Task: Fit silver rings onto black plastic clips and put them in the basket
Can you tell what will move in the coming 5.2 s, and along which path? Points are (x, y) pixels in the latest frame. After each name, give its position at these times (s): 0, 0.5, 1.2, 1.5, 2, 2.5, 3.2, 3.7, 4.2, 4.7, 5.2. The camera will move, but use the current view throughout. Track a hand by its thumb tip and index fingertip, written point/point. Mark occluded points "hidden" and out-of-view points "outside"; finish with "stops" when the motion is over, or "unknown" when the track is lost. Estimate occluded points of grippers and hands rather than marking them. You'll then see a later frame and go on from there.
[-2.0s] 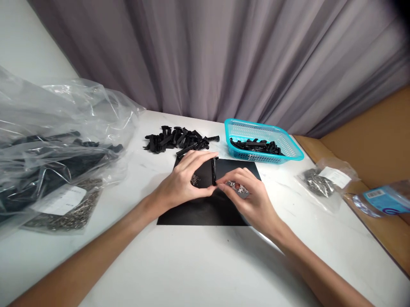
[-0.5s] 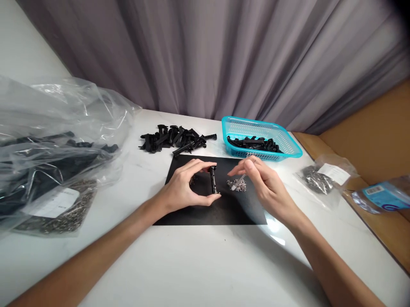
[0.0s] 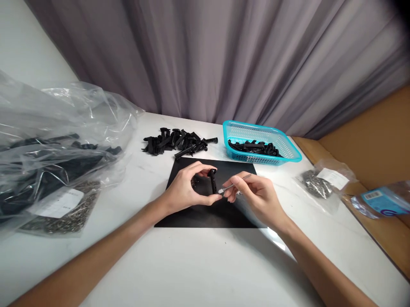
black plastic clip: (213, 182) (213, 185) (214, 180) (213, 180) (257, 148) (250, 147) stops
black plastic clip: (185, 152) (185, 152) (185, 152) (185, 152) hidden hidden (201, 155) (201, 167) (202, 167) (199, 164) (205, 167)
thin metal tool with white tip: (227, 188) (228, 192) (251, 180) (224, 187) hidden hidden (210, 203) (220, 194) hidden hidden hidden
left hand: (217, 195)/(219, 172) (217, 198)/(217, 175) (218, 194)/(218, 171) (216, 192)/(217, 167) (182, 159)/(185, 153) (180, 156)/(182, 155) (201, 157)/(199, 149) (206, 168)/(200, 167) (211, 168)/(199, 168) (207, 164)/(201, 153) (207, 166)/(206, 165)
right hand: (233, 178)/(225, 188) (232, 181)/(222, 192) (255, 161)/(247, 182) (215, 189)/(214, 185) (258, 149)/(254, 147) (193, 200)/(187, 185) (207, 194)/(201, 195) (223, 191)/(212, 182) (224, 181)/(217, 179) (229, 175)/(221, 176) (224, 178)/(217, 178)

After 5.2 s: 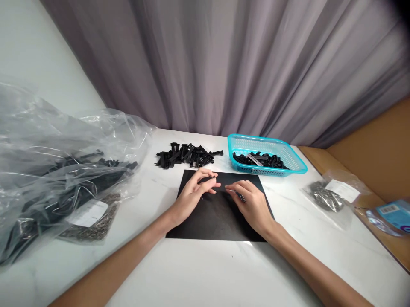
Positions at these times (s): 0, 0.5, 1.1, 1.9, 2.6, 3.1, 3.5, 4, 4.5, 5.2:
black plastic clip: (213, 180) (222, 192) (226, 199) (229, 203) (228, 207) (231, 202) (231, 208) (230, 205) (227, 202) (227, 204)
left hand: (215, 180)/(215, 178) (226, 209)/(225, 175) (227, 213)/(234, 184) (226, 214)/(238, 189) (226, 214)/(238, 193) (230, 215)/(236, 187) (229, 219)/(239, 193) (229, 219)/(234, 191) (229, 217)/(231, 190) (228, 218)/(230, 193)
right hand: (232, 190)/(225, 190) (234, 201)/(235, 203) (232, 209)/(231, 212) (235, 218)/(233, 220) (232, 220)/(235, 220) (239, 219)/(238, 220) (236, 224)/(238, 226) (239, 217)/(244, 219) (251, 204)/(246, 211) (247, 206)/(239, 214)

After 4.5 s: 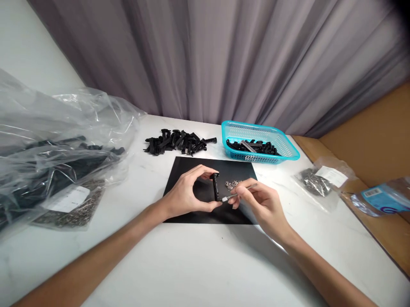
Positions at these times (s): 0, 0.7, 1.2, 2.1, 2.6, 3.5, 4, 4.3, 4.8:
black plastic clip: (216, 188) (216, 190) (213, 182) (214, 183) (215, 184) (216, 187) (218, 194) stops
left hand: (217, 202)/(219, 176) (216, 204)/(219, 179) (216, 197)/(216, 171) (216, 198)/(216, 173) (218, 199)/(218, 174) (219, 202)/(220, 175) (219, 210)/(223, 181) (222, 212)/(223, 184) (225, 213)/(222, 185)
right hand: (239, 188)/(234, 196) (234, 190)/(227, 199) (237, 186)/(228, 176) (236, 193)/(225, 184) (234, 192)/(223, 185) (236, 188)/(229, 190) (233, 188)/(231, 188) (233, 189)/(230, 189) (231, 184)/(232, 184)

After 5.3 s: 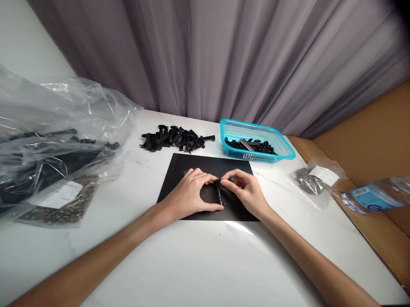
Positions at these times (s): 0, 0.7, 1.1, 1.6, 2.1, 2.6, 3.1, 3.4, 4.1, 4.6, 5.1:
thin metal tool with white tip: hidden hidden hidden hidden hidden (227, 193) (230, 196) (231, 197) (235, 200) hidden hidden
right hand: (221, 181)/(223, 182) (222, 182)/(222, 184) (223, 182)/(222, 185) (224, 181)/(223, 184) (224, 183)/(223, 185) (224, 182)/(222, 185) (230, 180)/(223, 180) (229, 184)/(223, 181) (227, 187)/(218, 184) (243, 174)/(236, 184) (225, 182)/(221, 185)

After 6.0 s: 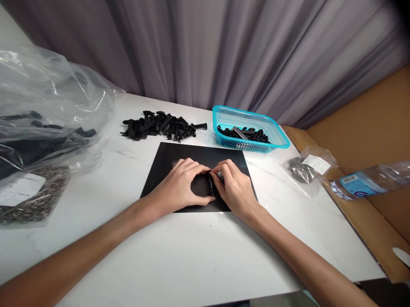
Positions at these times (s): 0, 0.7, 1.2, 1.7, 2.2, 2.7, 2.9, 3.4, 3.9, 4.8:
black plastic clip: (211, 185) (211, 185) (211, 185) (211, 185) (211, 185) (211, 185) (211, 185) (211, 185) (210, 178) (237, 132)
thin metal tool with white tip: hidden hidden hidden hidden (223, 172) (222, 171) (222, 172) (248, 170) hidden hidden
left hand: (213, 198)/(210, 175) (213, 197)/(210, 175) (213, 198)/(211, 176) (212, 199)/(211, 176) (212, 200)/(210, 177) (213, 199)/(212, 177) (214, 200)/(212, 178) (213, 200)/(212, 176) (209, 188)/(213, 164) (179, 157)/(179, 153)
right hand: (214, 172)/(213, 175) (215, 172)/(214, 173) (218, 180)/(210, 177) (219, 179)/(210, 173) (228, 164)/(223, 174) (225, 163)/(215, 172) (224, 163)/(214, 172) (251, 153)/(239, 174) (219, 175)/(213, 189) (235, 128)/(233, 128)

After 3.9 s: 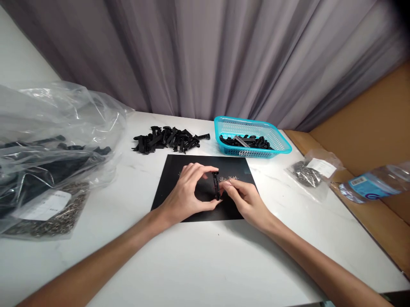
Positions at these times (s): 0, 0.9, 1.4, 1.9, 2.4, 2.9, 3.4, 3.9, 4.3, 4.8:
black plastic clip: (217, 186) (240, 140) stops
black plastic clip: hidden hidden hidden (177, 157) (167, 156) (170, 155) (172, 154) (172, 150) (176, 155) (176, 155)
left hand: (217, 196)/(219, 172) (187, 167)/(187, 163) (173, 162)/(177, 163) (181, 152)/(182, 152) (174, 148)/(178, 149) (177, 150)/(181, 150) (180, 155)/(179, 146) (182, 155)/(174, 139) (187, 164)/(176, 140) (187, 163)/(177, 140)
right hand: (225, 183)/(220, 196) (237, 136)/(236, 137) (179, 151)/(180, 151) (188, 164)/(184, 161) (192, 191)/(187, 183) (191, 192)/(187, 191) (186, 199)/(177, 184) (195, 187)/(192, 186) (191, 193)/(185, 178) (188, 196)/(184, 178)

